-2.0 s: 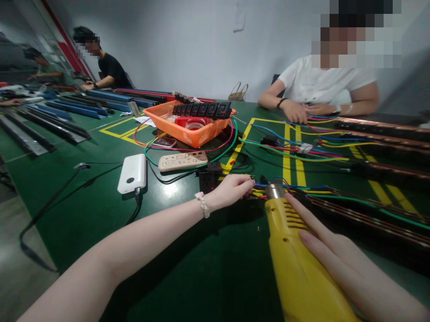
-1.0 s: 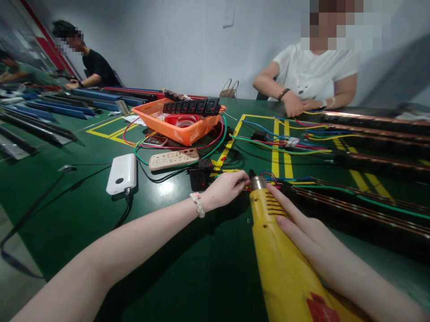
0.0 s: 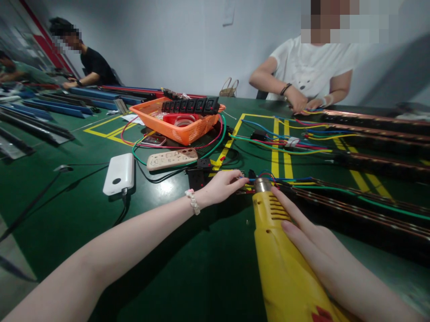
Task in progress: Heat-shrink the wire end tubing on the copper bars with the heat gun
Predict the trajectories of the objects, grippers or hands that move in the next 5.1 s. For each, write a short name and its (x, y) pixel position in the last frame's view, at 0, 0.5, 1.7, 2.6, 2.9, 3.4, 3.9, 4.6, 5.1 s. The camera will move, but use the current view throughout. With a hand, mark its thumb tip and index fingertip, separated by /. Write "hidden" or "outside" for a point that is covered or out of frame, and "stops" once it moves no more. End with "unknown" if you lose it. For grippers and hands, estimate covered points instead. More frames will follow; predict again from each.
yellow heat gun: (288, 265) (293, 264) (300, 272) (276, 268) (276, 270) (295, 283) (295, 284) (284, 282) (288, 285)
left hand: (250, 180)/(241, 187) (245, 182)/(241, 180) (248, 180)/(242, 183) (246, 178)/(238, 186) (247, 180)/(244, 185) (249, 186)/(243, 188) (250, 180)/(236, 192) (248, 183)/(238, 186) (241, 176)/(232, 180)
right hand: (280, 218)/(278, 192) (293, 220)/(286, 193) (302, 224)/(290, 194) (270, 215)/(269, 195) (270, 216)/(270, 196) (293, 224)/(289, 198) (294, 224)/(288, 199) (278, 218)/(274, 195) (278, 217)/(275, 194)

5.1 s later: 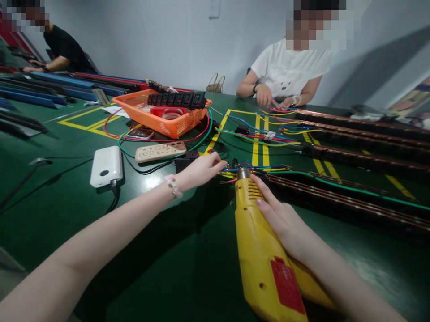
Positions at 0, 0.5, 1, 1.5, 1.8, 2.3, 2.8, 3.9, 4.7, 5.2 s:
yellow heat gun: (263, 246) (260, 245) (260, 245) (261, 246) (262, 245) (247, 244) (266, 238) stops
left hand: (227, 164)/(219, 168) (229, 172)/(222, 173) (231, 170)/(216, 177) (221, 174)/(223, 180) (225, 167)/(218, 175) (225, 163)/(220, 173) (223, 163)/(221, 173) (228, 162)/(226, 172) (235, 172)/(233, 177) (227, 184)/(224, 186)
right hand: (256, 194)/(255, 178) (257, 196)/(254, 179) (256, 197)/(255, 180) (257, 197)/(255, 181) (257, 197)/(256, 181) (245, 201)/(243, 183) (269, 195)/(264, 176) (272, 198)/(266, 180) stops

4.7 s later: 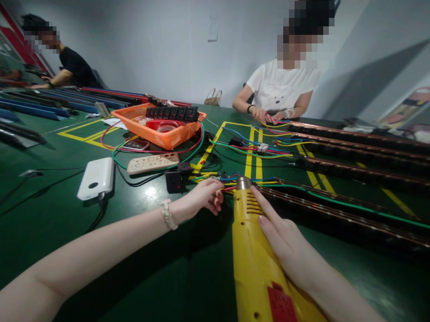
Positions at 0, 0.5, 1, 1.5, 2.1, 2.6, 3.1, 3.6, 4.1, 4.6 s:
yellow heat gun: (257, 260) (258, 260) (257, 262) (250, 268) (239, 277) (242, 274) (254, 259) (249, 261) (244, 267) (245, 268)
left hand: (225, 185)/(223, 190) (217, 197)/(215, 199) (216, 179)/(214, 183) (218, 179)/(216, 181) (220, 181)/(213, 187) (219, 183)/(212, 188) stops
right hand: (258, 212)/(256, 193) (260, 213)/(257, 193) (259, 214)/(256, 195) (252, 224)/(250, 201) (238, 233)/(233, 204) (241, 227)/(240, 202) (257, 210)/(260, 190) (254, 214)/(252, 193) (246, 223)/(244, 201) (246, 224)/(242, 200)

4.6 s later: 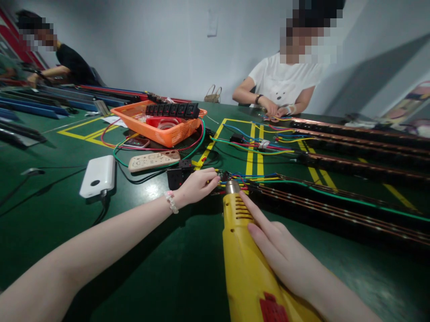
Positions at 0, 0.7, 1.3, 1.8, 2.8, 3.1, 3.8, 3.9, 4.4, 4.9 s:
yellow heat gun: (249, 262) (247, 264) (260, 259) (266, 257) (253, 312) outside stops
copper bar assembly with colored wires: (343, 211) (343, 211) (343, 211) (343, 211) (343, 211) (343, 211) hidden hidden hidden outside
left hand: (220, 179)/(211, 186) (221, 179)/(212, 187) (221, 179)/(212, 187) (220, 177)/(211, 185) (229, 179)/(224, 178) (298, 213)/(289, 196) (336, 217)/(330, 191) (347, 221)/(346, 196) outside (422, 211)/(393, 171)
right hand: (249, 219)/(244, 196) (248, 219)/(245, 200) (258, 216)/(257, 197) (265, 212)/(265, 194) (269, 287)/(246, 240) (281, 276)/(263, 226) (402, 224)/(350, 207) outside/(382, 209) outside outside

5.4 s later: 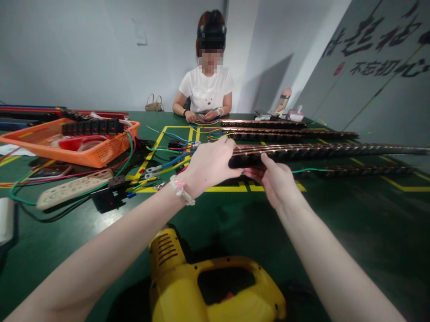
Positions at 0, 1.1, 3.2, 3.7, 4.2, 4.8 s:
yellow heat gun: (187, 289) (187, 289) (187, 289) (182, 306) (208, 289) (244, 258)
copper bar assembly with colored wires: (319, 152) (270, 161) stops
copper bar assembly with long green wire: (306, 171) (280, 179) (268, 185) (271, 188) (271, 188) (260, 185)
left hand: (243, 168)/(230, 152) (211, 197)/(217, 179) unknown
right hand: (261, 153)/(253, 157) (232, 186)/(245, 178) (240, 193)/(242, 177) (185, 281)/(174, 255) (214, 260)/(209, 259) (235, 245)/(230, 230)

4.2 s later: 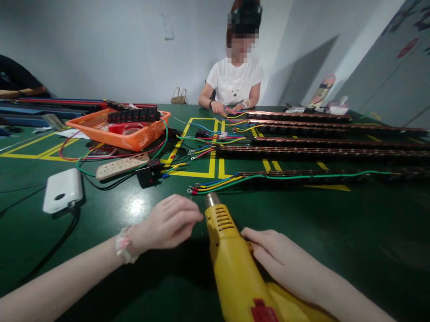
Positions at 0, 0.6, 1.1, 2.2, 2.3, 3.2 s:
yellow heat gun: (239, 268) (275, 248) (273, 247) (263, 229) (262, 231) (216, 232)
copper bar assembly with long green wire: (322, 176) (303, 176) (293, 177) (280, 169) stops
right hand: (251, 240)/(241, 242) (269, 232)/(261, 220) (268, 227)/(259, 211) (258, 208)/(253, 202) (258, 211)/(253, 205) (222, 208)/(197, 183)

